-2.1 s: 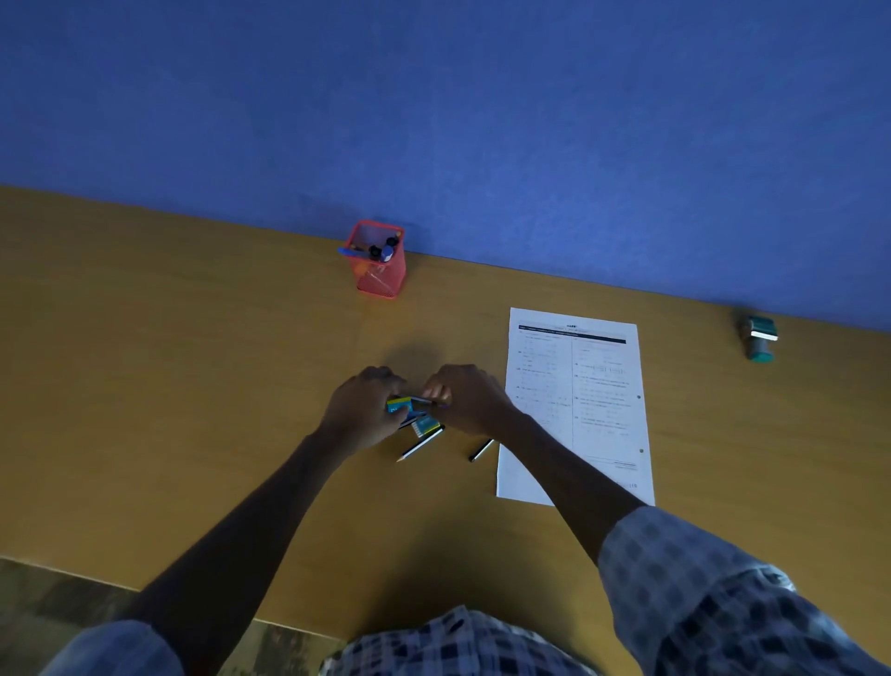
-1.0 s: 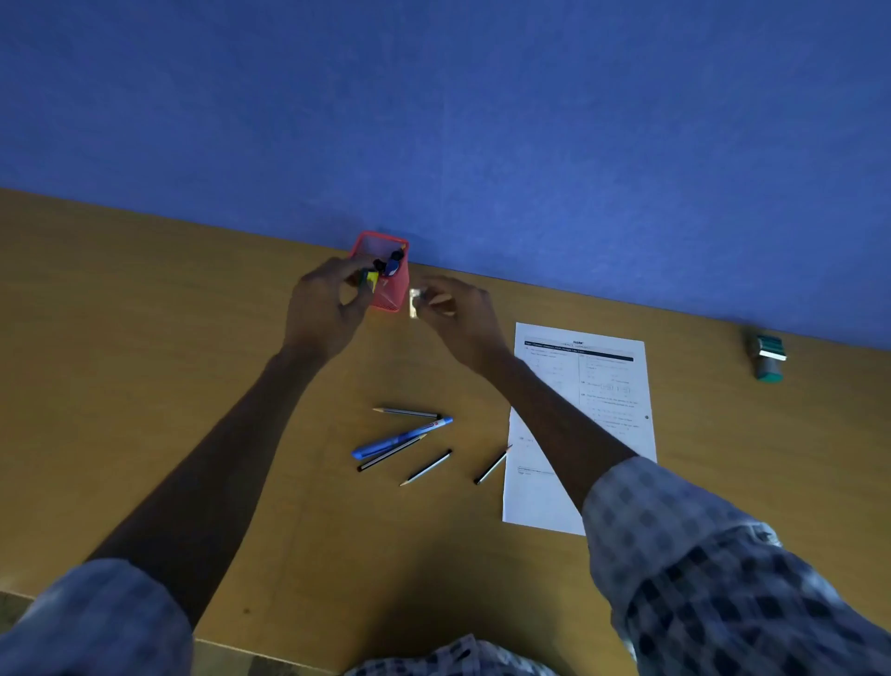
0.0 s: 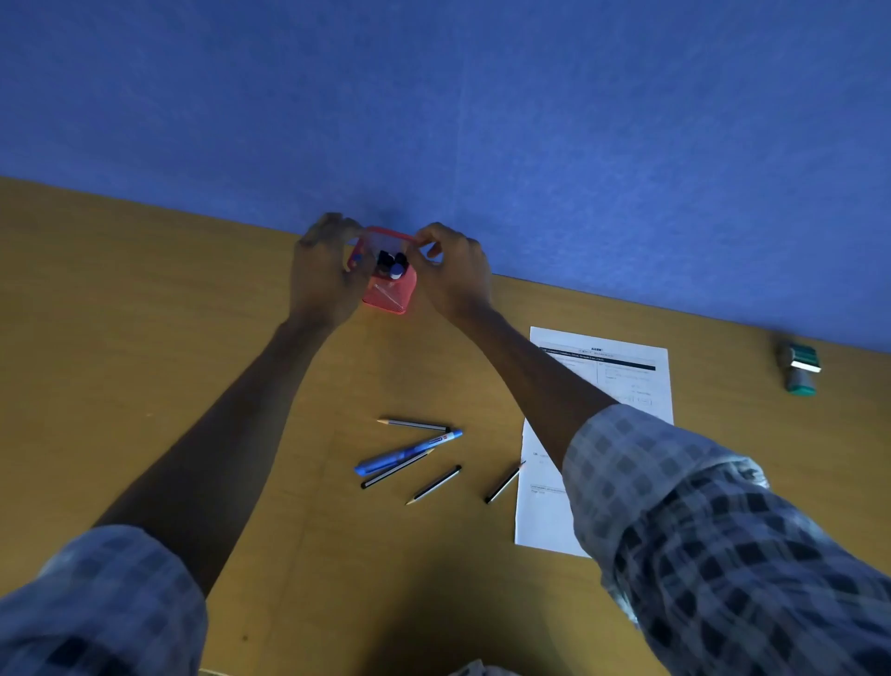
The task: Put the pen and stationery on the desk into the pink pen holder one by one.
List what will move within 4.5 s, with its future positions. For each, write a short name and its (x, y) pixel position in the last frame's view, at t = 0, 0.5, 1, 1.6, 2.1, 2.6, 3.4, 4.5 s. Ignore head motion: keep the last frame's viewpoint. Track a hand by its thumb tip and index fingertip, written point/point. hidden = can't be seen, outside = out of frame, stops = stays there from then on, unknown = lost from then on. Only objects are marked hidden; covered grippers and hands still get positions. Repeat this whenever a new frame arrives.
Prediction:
blue pen: (409, 452) (409, 452) (409, 452) (396, 451) (369, 336) (345, 219) (373, 237) (376, 245)
black and silver pencil: (414, 424) (414, 424) (414, 424) (406, 402) (430, 310) (427, 232) hidden hidden
left hand: (365, 245)/(363, 241) (386, 374)/(383, 369) (393, 449)/(391, 433) (383, 453)/(383, 440) (359, 341)/(361, 338) (343, 202)/(335, 208) (386, 236)/(377, 233) (428, 436)/(423, 429)
right hand: (411, 245)/(417, 246) (418, 374)/(413, 372) (416, 420)/(411, 419) (412, 405)/(412, 401) (428, 308)/(443, 272) (445, 227)/(450, 220) (415, 245)/(421, 231) (457, 429)/(450, 420)

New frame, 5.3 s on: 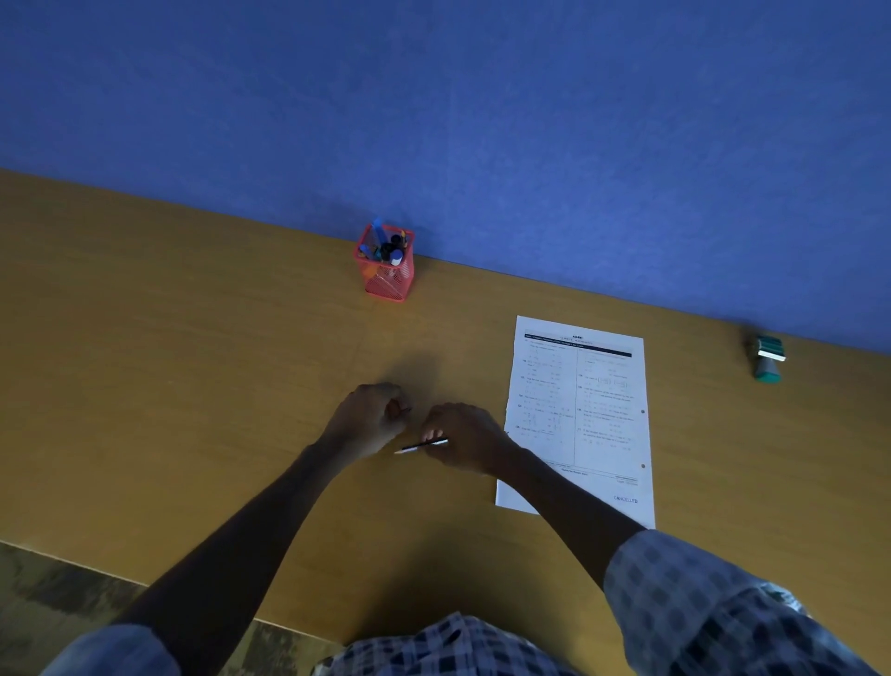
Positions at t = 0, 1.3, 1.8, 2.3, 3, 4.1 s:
long black striped pencil: hidden (369, 238) (381, 269) stops
short black and silver pencil: (422, 446) (413, 234) hidden hidden hidden hidden
left hand: (406, 416)/(405, 415) (360, 220)/(360, 222) (367, 244)/(371, 243) (370, 246)/(372, 248) (410, 324)/(411, 322) (482, 443)/(477, 445)
right hand: (426, 445)/(422, 441) (424, 217)/(425, 211) (411, 231)/(418, 237) (409, 233)/(405, 231) (455, 300)/(447, 287) (490, 382)/(482, 375)

